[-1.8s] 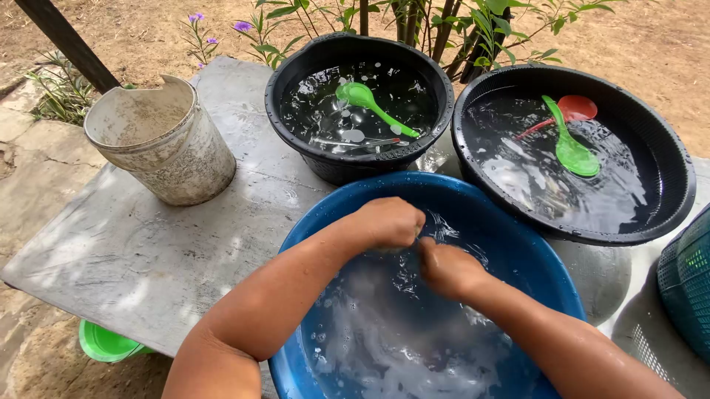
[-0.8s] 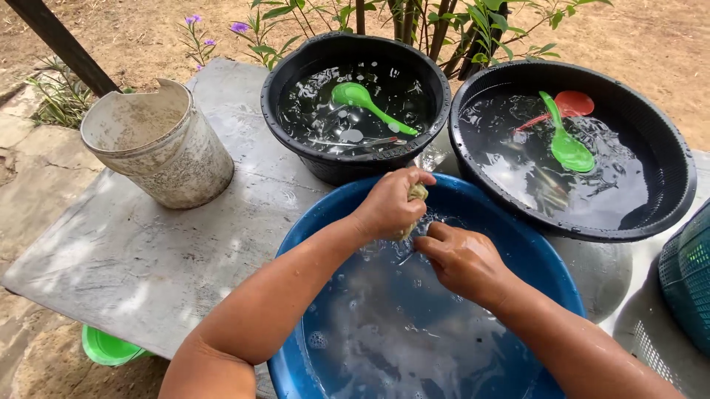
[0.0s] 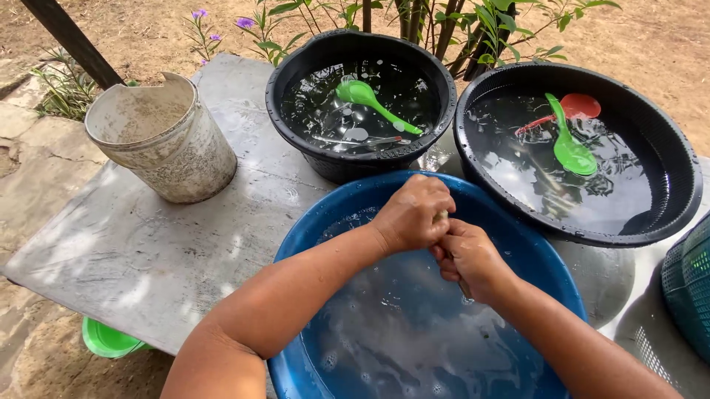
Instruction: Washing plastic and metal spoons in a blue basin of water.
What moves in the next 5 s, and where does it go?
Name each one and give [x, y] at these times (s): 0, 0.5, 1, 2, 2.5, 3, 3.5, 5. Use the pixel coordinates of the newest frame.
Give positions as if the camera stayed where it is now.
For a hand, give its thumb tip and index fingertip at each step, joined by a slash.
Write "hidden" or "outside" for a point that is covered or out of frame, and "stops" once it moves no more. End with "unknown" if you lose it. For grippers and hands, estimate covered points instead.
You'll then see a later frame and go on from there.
yellowish scrubbing cloth: [443, 214] hidden hidden [425, 236] [430, 221] [431, 170] [409, 151] [423, 229]
metal spoon: [459, 279] [441, 207] hidden hidden hidden hidden hidden hidden
metal spoon: hidden hidden hidden [442, 241] [440, 240] [427, 216] [469, 194] hidden
left hand: [446, 216]/[447, 210] [446, 171]/[428, 178] [426, 234]/[424, 224] [410, 246]/[423, 236] [422, 226]/[433, 219] [440, 168]/[425, 168] [423, 146]/[403, 152] [409, 235]/[424, 225]
right hand: [438, 235]/[432, 235] [450, 224]/[440, 219] [530, 198]/[535, 195] [453, 249]/[451, 248] [437, 246]/[436, 252] [430, 232]/[423, 240] [477, 212]/[473, 208] [414, 275]/[407, 267]

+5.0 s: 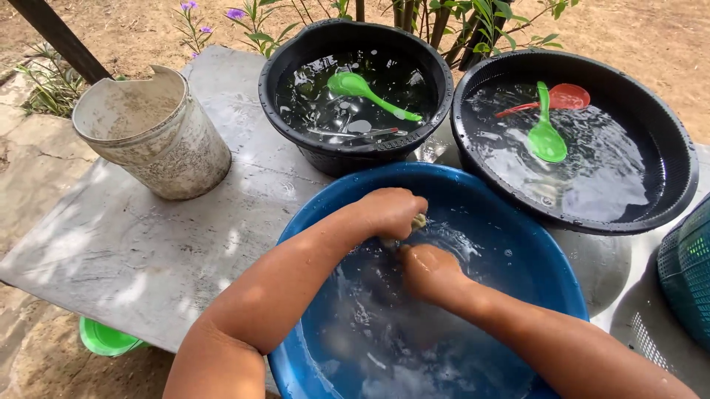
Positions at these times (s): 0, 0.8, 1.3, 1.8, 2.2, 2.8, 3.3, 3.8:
yellowish scrubbing cloth: [417, 222] [448, 198] [426, 178] [434, 167] [438, 178] [443, 193] [447, 206] [416, 149]
metal spoon: hidden [448, 249] [427, 212] [439, 199] hidden hidden hidden hidden
metal spoon: hidden hidden hidden hidden hidden hidden [463, 261] [424, 203]
left hand: [403, 228]/[418, 217] [450, 199]/[450, 185] [435, 184]/[428, 177] [427, 174]/[422, 156] [414, 241]/[425, 234] [417, 238]/[421, 237] [445, 206]/[447, 196] [420, 147]/[410, 147]
right hand: [408, 268]/[401, 260] [441, 216]/[436, 219] [437, 230]/[435, 223] [453, 212]/[454, 215] [539, 182]/[544, 184] [446, 265]/[446, 262] [438, 219]/[431, 224] [430, 223]/[419, 222]

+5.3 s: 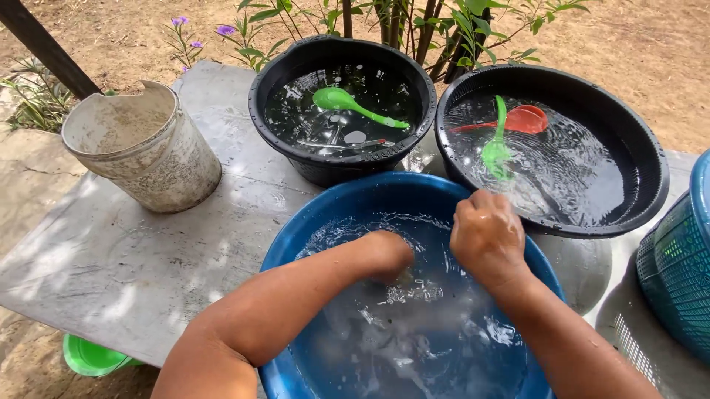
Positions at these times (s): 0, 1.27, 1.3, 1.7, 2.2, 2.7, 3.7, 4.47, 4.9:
yellowish scrubbing cloth: [404, 275] [423, 185] [418, 173] [401, 233] [411, 243] hidden hidden [415, 210] [417, 201]
metal spoon: hidden [408, 227] [405, 219] [452, 197] [509, 171] hidden hidden hidden hidden
metal spoon: hidden hidden hidden hidden hidden hidden hidden [461, 278] [415, 236]
left hand: [384, 276]/[390, 273] [426, 190]/[416, 187] [422, 181]/[414, 179] [419, 220]/[414, 216] [415, 278]/[411, 237] [398, 318]/[415, 305] [386, 264]/[390, 261] [418, 217]/[420, 207] [433, 201]/[411, 200]
right hand: [459, 214]/[465, 213] [412, 235]/[404, 239] [412, 234]/[402, 238] [429, 255]/[419, 247] [518, 193]/[524, 189] [436, 226]/[446, 229] [439, 257]/[433, 244] [427, 228]/[428, 220] [418, 244]/[407, 238]

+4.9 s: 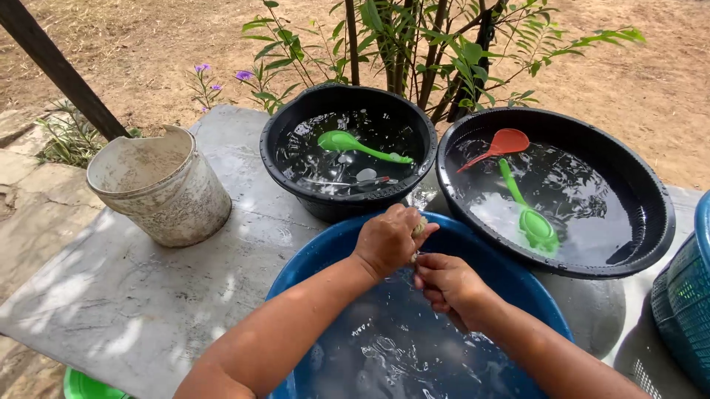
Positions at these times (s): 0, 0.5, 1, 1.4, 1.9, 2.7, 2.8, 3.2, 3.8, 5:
yellowish scrubbing cloth: [419, 227] [408, 248] hidden hidden hidden [425, 218] [400, 194] [432, 250] [413, 211] hidden
metal spoon: hidden hidden hidden hidden hidden [434, 291] [413, 240] [418, 254] [426, 281] hidden
left hand: [435, 228]/[413, 227] [431, 244]/[417, 241] [412, 312]/[418, 274] [405, 286]/[409, 283] [397, 286]/[404, 277] [425, 220]/[423, 203] [409, 199]/[406, 189] [432, 258]/[437, 255] [414, 214]/[411, 201] [391, 330]/[395, 326]
right hand: [421, 270]/[410, 264] [434, 271]/[420, 257] [519, 221]/[522, 219] [449, 265]/[451, 262] [420, 300]/[415, 301] [417, 251]/[415, 258] [425, 262]/[430, 260] [410, 308]/[400, 305] [416, 254]/[400, 262] [429, 255]/[434, 249]

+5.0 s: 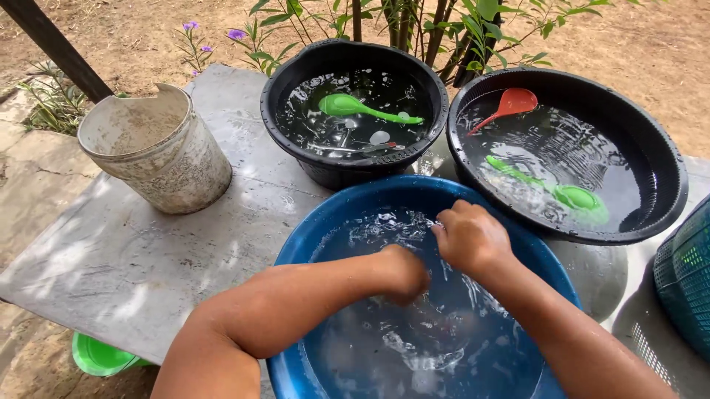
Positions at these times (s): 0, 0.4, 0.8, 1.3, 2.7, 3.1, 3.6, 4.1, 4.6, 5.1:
yellowish scrubbing cloth: hidden [426, 247] [430, 230] [438, 201] hidden hidden [422, 254] [422, 193] [421, 188] [417, 224]
metal spoon: hidden hidden hidden hidden hidden hidden hidden [428, 223] [426, 214] [503, 147]
left hand: [397, 302]/[401, 298] [411, 251]/[413, 247] [418, 237]/[421, 234] [446, 196]/[439, 185] [402, 276]/[407, 272] [413, 257]/[413, 255] [412, 256]/[415, 251] [431, 194]/[423, 185] [439, 180]/[424, 168] [414, 225]/[411, 221]
right hand: [436, 228]/[441, 222] [436, 237]/[434, 242] [435, 254]/[426, 251] [428, 223]/[430, 230] [469, 199]/[477, 192] [443, 250]/[434, 248] [438, 264]/[431, 260] [436, 233]/[440, 230] [435, 217]/[429, 231] [523, 185]/[523, 182]

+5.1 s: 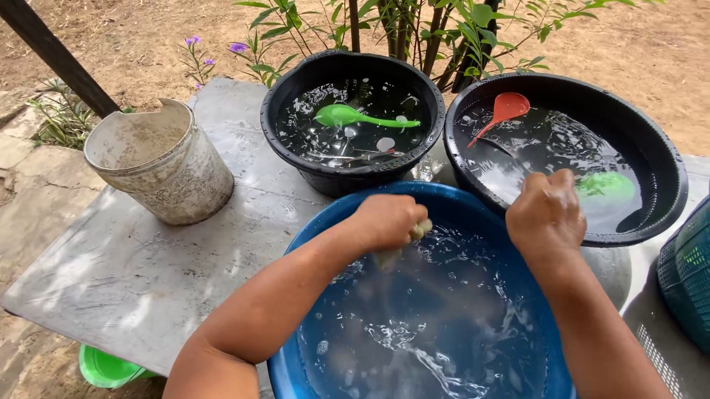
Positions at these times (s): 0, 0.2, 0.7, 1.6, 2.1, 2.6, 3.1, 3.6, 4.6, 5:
yellowish scrubbing cloth: [419, 229] hidden hidden [429, 207] [416, 176] [411, 215] [372, 284] [384, 321] [391, 214] [394, 162]
metal spoon: hidden hidden hidden [440, 230] [423, 224] [423, 223] [530, 176] hidden hidden hidden
metal spoon: hidden hidden hidden hidden hidden hidden hidden hidden [440, 210] [413, 219]
left hand: [417, 230]/[414, 226] [392, 270]/[397, 264] [402, 248]/[404, 250] [426, 211]/[421, 200] [417, 165]/[409, 154] [417, 212]/[419, 208] [393, 271]/[405, 271] [398, 309]/[403, 306] [434, 207]/[440, 192] [408, 156]/[402, 155]
right hand: [525, 190]/[525, 187] [539, 199]/[542, 193] [490, 212]/[490, 207] [442, 238]/[438, 242] [427, 237]/[421, 242] [448, 242]/[436, 224] [546, 199]/[548, 198] [446, 232]/[457, 234] [446, 225]/[448, 225] [429, 239]/[424, 231]

